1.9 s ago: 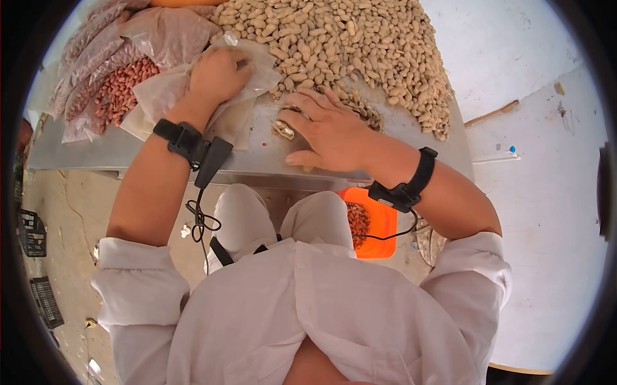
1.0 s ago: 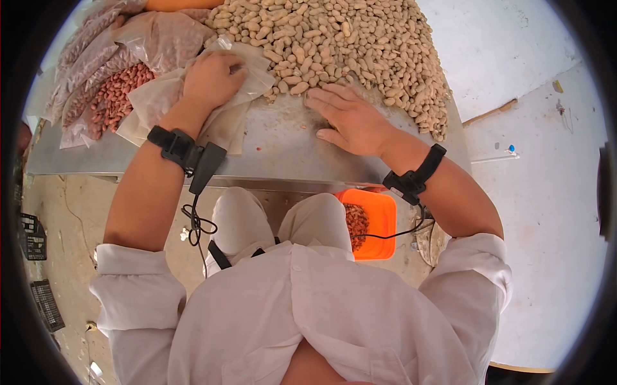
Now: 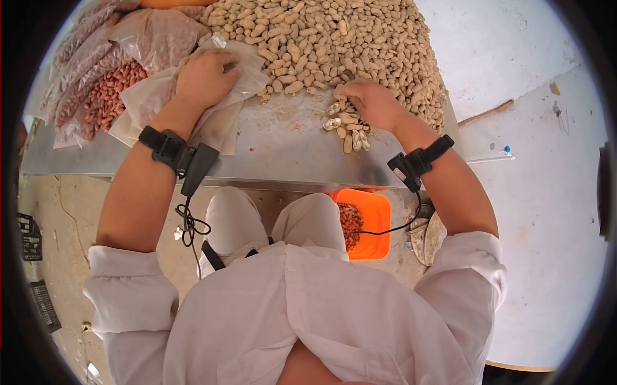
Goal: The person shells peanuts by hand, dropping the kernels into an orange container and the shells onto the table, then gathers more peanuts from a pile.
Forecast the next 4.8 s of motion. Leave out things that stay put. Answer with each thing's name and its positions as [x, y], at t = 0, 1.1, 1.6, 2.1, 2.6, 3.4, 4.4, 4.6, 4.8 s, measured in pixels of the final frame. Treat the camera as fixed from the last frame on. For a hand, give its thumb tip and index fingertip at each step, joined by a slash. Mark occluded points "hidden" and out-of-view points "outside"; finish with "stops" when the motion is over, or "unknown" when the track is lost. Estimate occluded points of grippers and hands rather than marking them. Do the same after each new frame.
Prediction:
handful of empty peanut shells: [347, 123] [334, 123] [346, 117] [392, 104] hidden hidden hidden hidden hidden
few peanut shell scraps: hidden hidden hidden [354, 128] [354, 128] [354, 128] [371, 139] [408, 154] [443, 200]
right hand: [353, 97]/[340, 91] [328, 137]/[325, 106] [342, 121]/[342, 111] [386, 105]/[383, 95] [461, 217]/[457, 217] [468, 210]/[467, 207] [377, 146]/[378, 144] [411, 159]/[412, 157] [441, 200]/[442, 197]

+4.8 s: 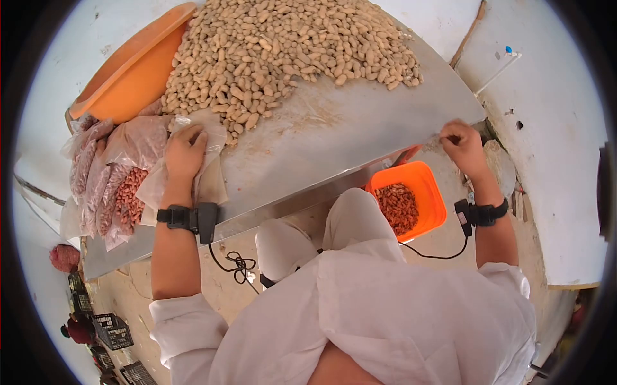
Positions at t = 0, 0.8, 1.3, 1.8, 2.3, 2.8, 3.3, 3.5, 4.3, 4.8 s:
peanut pod: hidden hidden hidden hidden hidden hidden hidden hidden [244, 81] [258, 90]
left hand: [203, 135]/[201, 129] [197, 72]/[200, 66] [224, 82]/[229, 78] [248, 101]/[246, 92] [245, 101]/[247, 89] [250, 103]/[248, 92] [253, 103]/[254, 91] [252, 102]/[252, 89] [246, 81]/[253, 77] [259, 90]/[265, 92]
right hand: [446, 142]/[445, 137] [437, 91]/[432, 82] [283, 49]/[263, 32] [275, 77]/[252, 64] [255, 42]/[233, 32] [278, 71]/[253, 65] [311, 94]/[303, 92] [311, 89]/[304, 87] [253, 84]/[253, 78] [253, 97]/[256, 98]

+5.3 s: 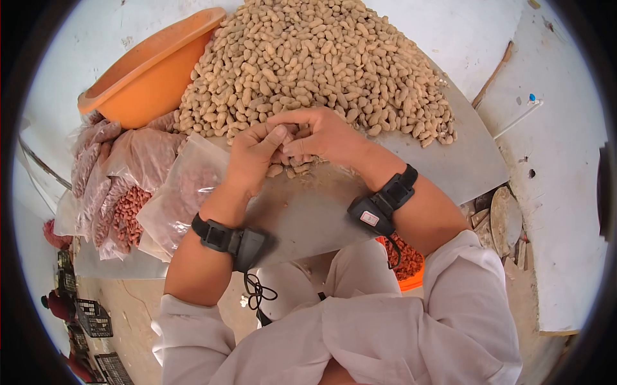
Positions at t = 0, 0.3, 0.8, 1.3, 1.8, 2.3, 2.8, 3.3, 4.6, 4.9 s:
peanut pod: [288, 135] [289, 132] [289, 117] [276, 126] [270, 129] [264, 127] [286, 147] [275, 195] stops
peanut pod: hidden hidden hidden hidden hidden hidden hidden [303, 131] [276, 122] [276, 120]
left hand: [283, 129]/[290, 136] [286, 132]/[293, 133] [275, 120]/[284, 116] [263, 124]/[274, 117] [260, 126]/[269, 124] [252, 125]/[267, 117] [276, 146]/[290, 144] [280, 136]/[285, 133] [275, 124]/[277, 128] [273, 120]/[278, 125]
right hand: [284, 148]/[275, 134] [287, 149]/[272, 128] [290, 131]/[280, 108] [288, 129]/[274, 105] [285, 128]/[275, 101] [301, 121]/[291, 112] [309, 138]/[298, 128] [313, 131]/[310, 122] [282, 134]/[283, 131] [281, 129]/[282, 131]

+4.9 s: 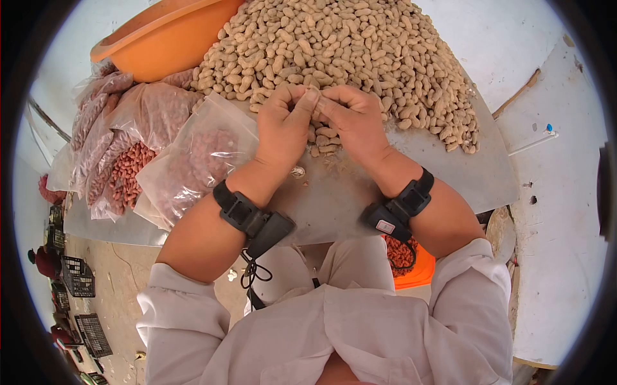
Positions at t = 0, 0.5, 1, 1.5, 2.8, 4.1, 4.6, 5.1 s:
peanut pod: [314, 91] [318, 99] [324, 96] [319, 94] [323, 105] [318, 102] [321, 175] [321, 175]
left hand: [313, 91]/[316, 98] [314, 96]/[318, 110] [312, 92]/[319, 105] [309, 90]/[315, 103] [315, 94]/[317, 103] [291, 103]/[297, 110] [294, 109]/[303, 118] [302, 103]/[306, 99]
right hand: [319, 102]/[318, 105] [323, 109]/[314, 92] [321, 102]/[324, 96] [318, 107]/[316, 95] [321, 106]/[327, 101] [325, 108]/[319, 99] [332, 130]/[327, 126] [333, 120]/[327, 112]

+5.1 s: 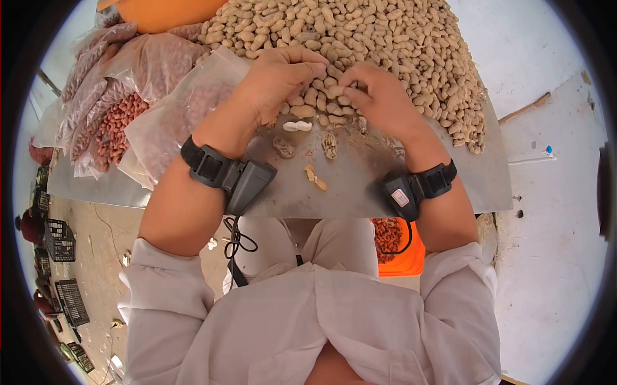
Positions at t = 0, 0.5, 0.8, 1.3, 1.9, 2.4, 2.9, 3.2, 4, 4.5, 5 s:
peanut pod: [337, 90] [343, 71] [350, 63] [361, 55] [347, 67] [339, 68] [353, 59] [344, 65] [350, 86] [296, 132] [296, 132]
peanut pod: hidden hidden hidden hidden hidden hidden hidden hidden [302, 111] [300, 111] [322, 74]
left hand: [322, 67]/[325, 65] [340, 73]/[344, 70] [340, 68]/[350, 68] [340, 60]/[343, 54] [355, 74]/[357, 66] [343, 68]/[347, 75] [329, 55]/[346, 64] [319, 58]/[332, 69] [305, 48]/[318, 53] [297, 42]/[314, 43] [301, 44]/[314, 39]
right hand: [350, 91]/[344, 82] [353, 73]/[349, 63] [351, 67]/[346, 53] [357, 64]/[356, 49] [346, 71]/[340, 67] [339, 76]/[332, 57] [354, 65]/[349, 48] [348, 76]/[345, 54] [347, 100]/[331, 85] [311, 110]/[307, 103] [329, 81]/[328, 78]

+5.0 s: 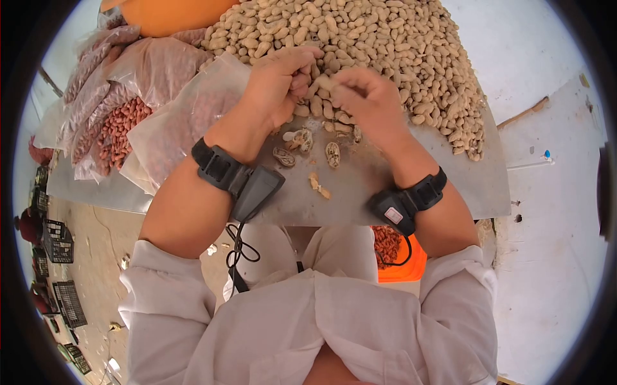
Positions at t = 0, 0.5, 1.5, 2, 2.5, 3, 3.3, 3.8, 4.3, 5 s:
peanut pod: [327, 84] [339, 68] [339, 70] [340, 71] [338, 71] [314, 148] [318, 166] stops
peanut pod: hidden hidden hidden hidden hidden hidden [315, 105] [358, 71] [347, 76] [342, 84]
left hand: [306, 53]/[319, 49] [342, 72]/[345, 69] [340, 69]/[341, 76] [330, 64]/[341, 76] [321, 68]/[325, 78] [270, 33]/[284, 35] [285, 40]/[300, 43] [330, 65]/[335, 63] [342, 72]/[343, 66] [344, 77]/[343, 79]
right hand: [334, 91]/[333, 88] [353, 75]/[343, 70] [349, 76]/[339, 81] [350, 75]/[344, 70] [351, 78]/[347, 67] [323, 117]/[318, 108] [325, 115]/[332, 106] [373, 68]/[361, 66] [362, 73]/[345, 72] [342, 88]/[341, 92]

